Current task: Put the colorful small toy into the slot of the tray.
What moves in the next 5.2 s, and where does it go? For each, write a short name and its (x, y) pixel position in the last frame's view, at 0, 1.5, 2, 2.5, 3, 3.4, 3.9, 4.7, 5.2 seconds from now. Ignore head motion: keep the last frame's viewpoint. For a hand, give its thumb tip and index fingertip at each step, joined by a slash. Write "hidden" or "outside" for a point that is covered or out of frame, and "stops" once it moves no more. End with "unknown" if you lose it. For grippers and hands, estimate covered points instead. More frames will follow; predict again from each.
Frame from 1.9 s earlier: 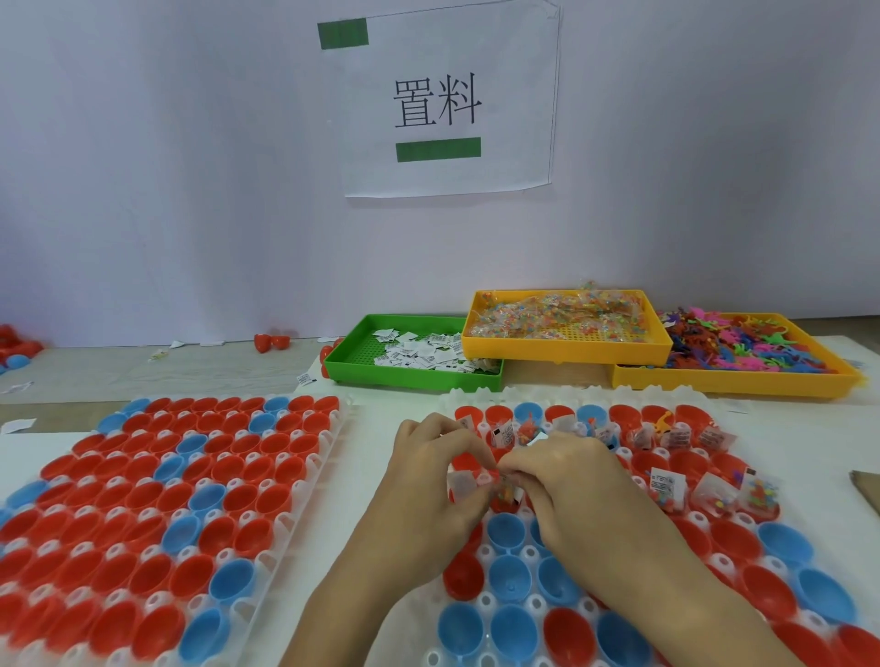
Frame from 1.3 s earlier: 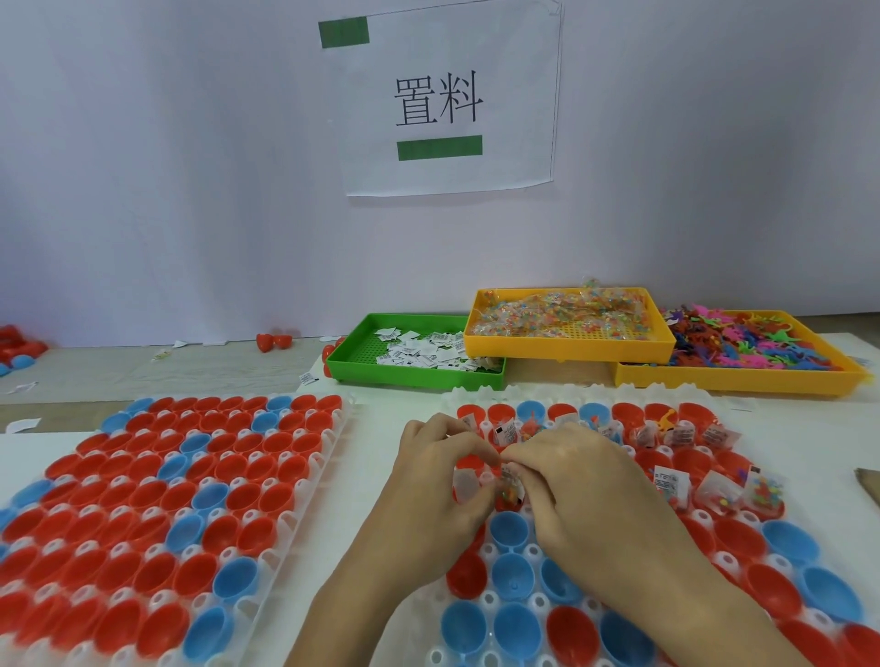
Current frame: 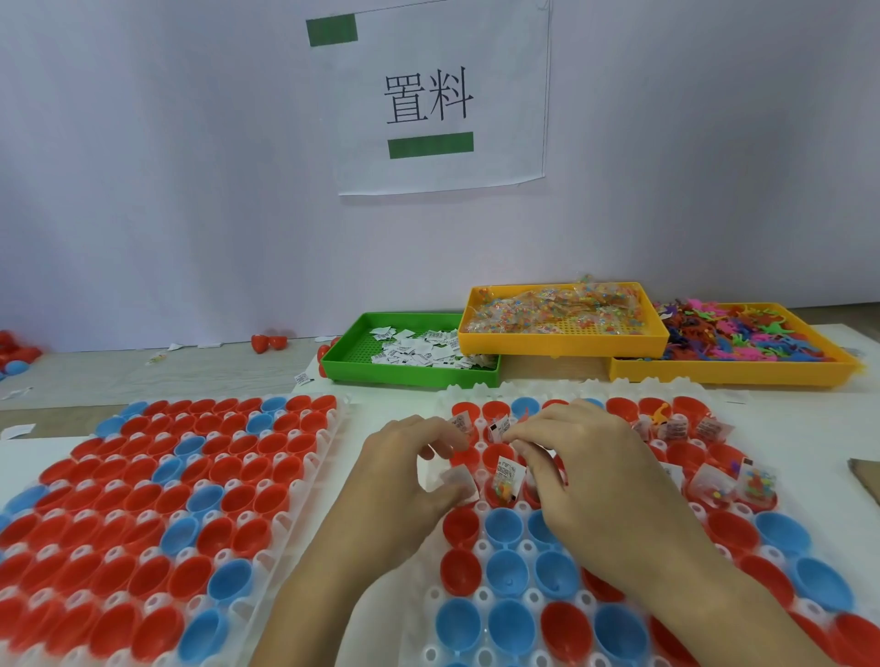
pink plastic toy: hidden hidden hidden (690, 354) (667, 420) (651, 422) (603, 440) (753, 461) (828, 561)
left hand: (478, 474)/(475, 453) (387, 433)/(415, 449) (389, 432)/(417, 442) (395, 432)/(430, 433) (408, 407)/(426, 399) (643, 395)/(636, 413) (593, 448)/(585, 428) (589, 432)/(584, 422) (556, 424)/(563, 415)
right hand: (522, 434)/(501, 439) (707, 337)/(708, 340) (723, 316)/(719, 320) (702, 331)/(700, 335) (683, 406)/(683, 408) (653, 431)/(656, 426) (621, 456)/(620, 447) (774, 454)/(757, 441) (816, 539)/(818, 537)

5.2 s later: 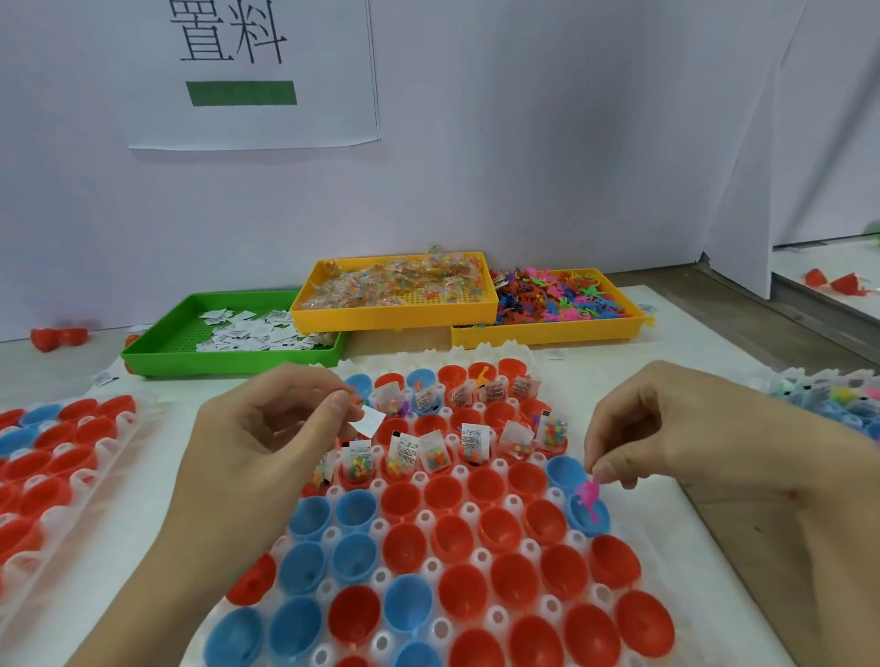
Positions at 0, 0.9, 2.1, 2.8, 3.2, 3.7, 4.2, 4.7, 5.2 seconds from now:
clear packet of colorful beads: hidden hidden hidden (435, 390) (416, 423) (484, 416) (593, 511) stops
left hand: (343, 401)/(356, 390) (332, 394)/(346, 391) (383, 251)/(386, 271) (433, 402)/(444, 389) (411, 423)/(424, 405) (400, 423)/(413, 399) (351, 399)/(361, 380) (342, 395)/(360, 382) (323, 387)/(345, 388)
right hand: (584, 475)/(580, 474) (570, 461)/(558, 446) (521, 379)/(506, 376) (437, 415)/(423, 388) (418, 435)/(411, 413) (486, 400)/(483, 402) (574, 482)/(589, 484) (571, 490)/(590, 488) (550, 422)/(604, 436)

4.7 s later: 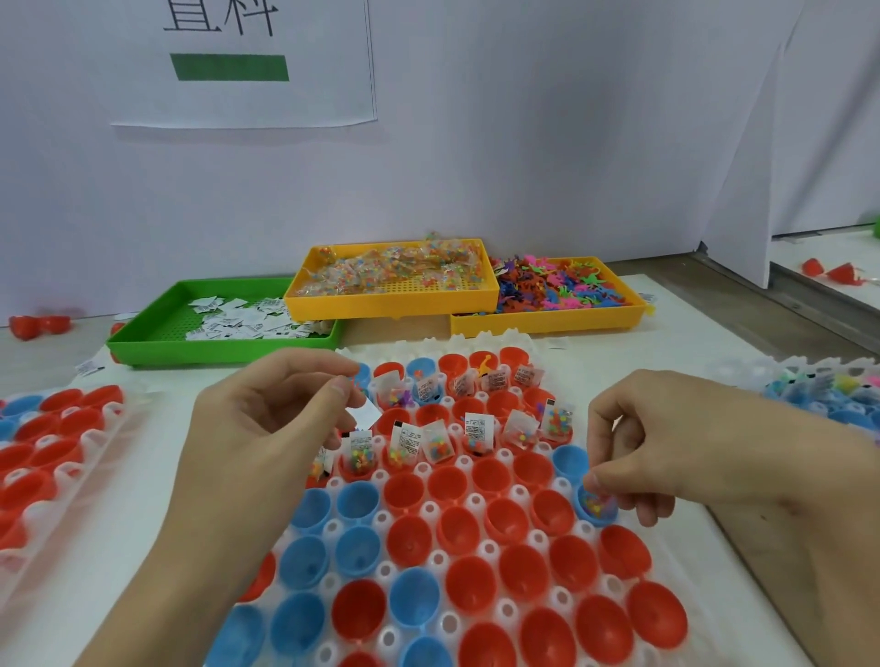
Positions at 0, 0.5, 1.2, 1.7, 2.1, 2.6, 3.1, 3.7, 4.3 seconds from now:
white printed paper slip: hidden hidden hidden hidden hidden hidden hidden (356, 314) (446, 407)
left hand: (342, 383)/(363, 369) (322, 375)/(346, 376) (251, 316)/(260, 323) (261, 329)/(267, 330) (286, 327)/(274, 324) (268, 316)/(263, 308) (268, 310)/(261, 317) (383, 311)/(375, 311) (485, 414)/(458, 379)
right hand: (577, 480)/(597, 478) (560, 411)/(610, 425) (536, 363)/(545, 373) (504, 387)/(512, 386) (501, 401)/(502, 393) (496, 406)/(497, 397) (504, 409)/(503, 399) (494, 377)/(481, 371) (457, 411)/(432, 405)

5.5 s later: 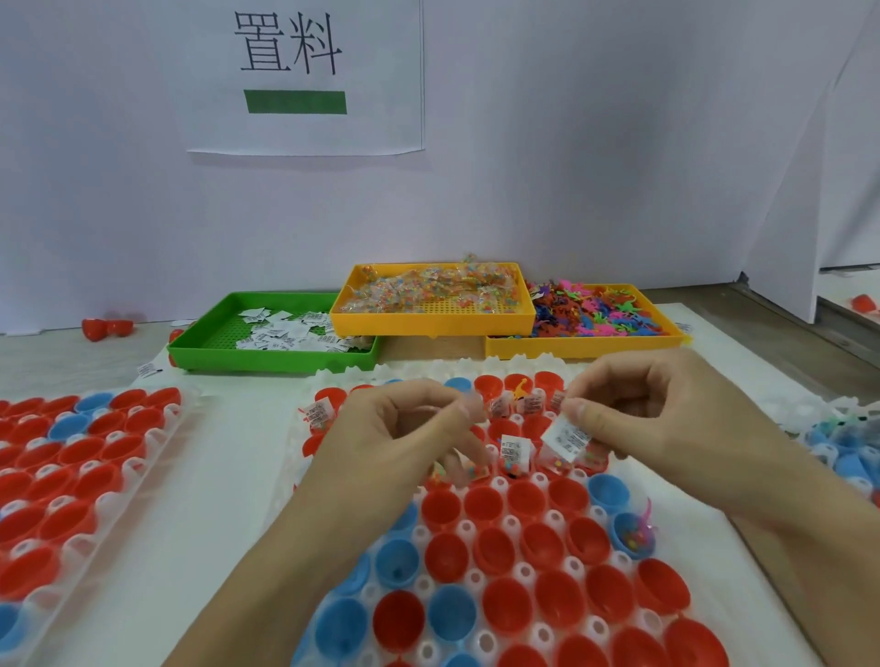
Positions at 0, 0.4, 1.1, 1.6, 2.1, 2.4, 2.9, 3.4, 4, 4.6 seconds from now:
white printed paper slip: (567, 437) (637, 526) stops
left hand: (483, 407)/(491, 421) (427, 376)/(453, 402) (416, 371)/(447, 393) (416, 371)/(447, 393) (416, 372)/(447, 392) (414, 372)/(444, 391) (231, 383)/(262, 382) (230, 416)/(254, 396) (243, 409)/(275, 399) (250, 408)/(278, 398)
right hand: (553, 408)/(555, 413) (618, 492)/(624, 497) (601, 508)/(619, 478) (621, 538)/(608, 490) (610, 529)/(607, 469) (607, 522)/(605, 475) (625, 372)/(637, 389) (579, 305)/(569, 296) (549, 332)/(557, 311) (575, 300)/(581, 297)

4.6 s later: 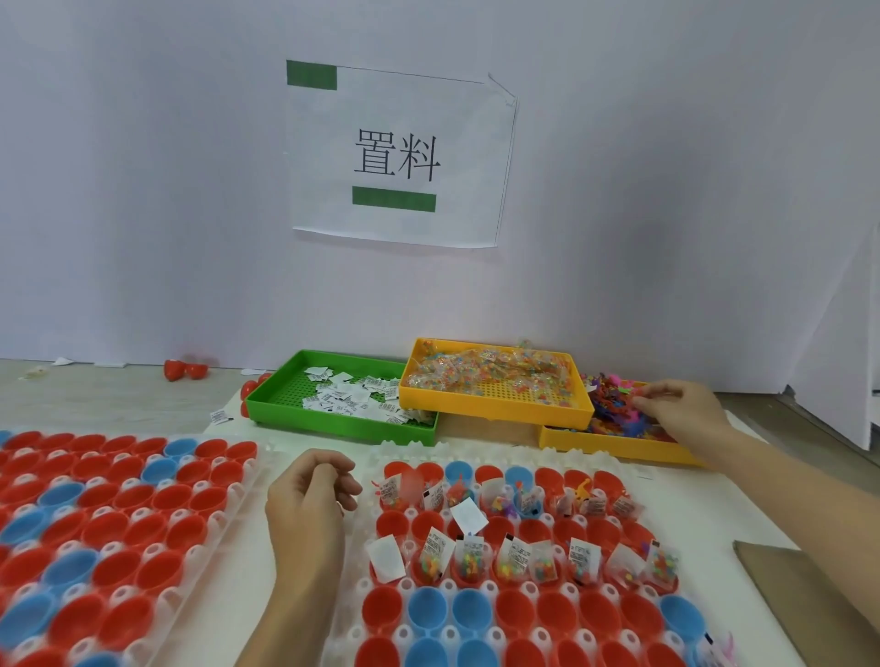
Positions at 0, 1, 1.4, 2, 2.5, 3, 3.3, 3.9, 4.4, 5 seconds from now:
blue plastic toy: hidden (628, 392) (613, 453) (572, 559) (559, 518) (602, 527) (659, 597) (663, 654) stops
orange-red plastic toy: (638, 391) (631, 374) (607, 429) (564, 524) (490, 497) (434, 487) (325, 483) stops
left hand: (325, 475)/(355, 469) (324, 476)/(354, 467) (326, 443)/(358, 437) (613, 567)/(587, 506) (499, 508)/(499, 482) (426, 473)/(445, 477) (317, 470)/(333, 469) (317, 477)/(335, 472) stops
right hand: (628, 399)/(634, 397) (629, 382)/(631, 372) (610, 439)/(610, 427) (559, 537)/(562, 500) (585, 514)/(559, 486) (617, 517)/(602, 507) (659, 592)/(658, 581) (655, 632)/(662, 636) (649, 629)/(657, 634) (655, 636)/(675, 646)

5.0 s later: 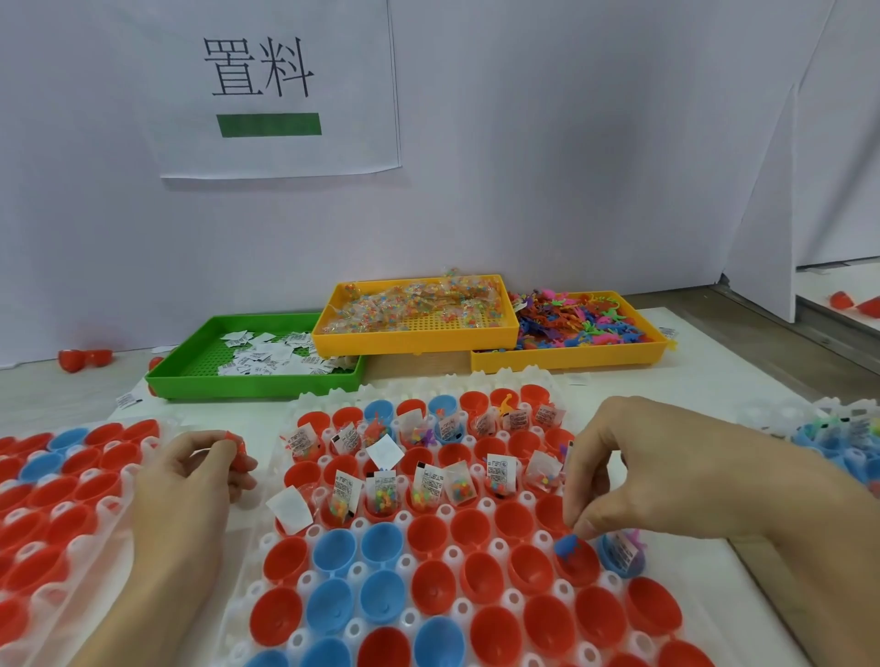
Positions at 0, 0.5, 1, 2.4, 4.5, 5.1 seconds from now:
orange-red plastic toy: (236, 450) (239, 450) (244, 448) (239, 446) (247, 453) (205, 459)
clear packet of colorful beads: hidden hidden hidden (551, 384) (573, 558) (550, 556)
right hand: (560, 531)/(570, 537) (550, 503)/(540, 491) (494, 305)/(477, 304) (561, 380)/(556, 373) (575, 572)/(555, 540) (399, 355)/(386, 368)

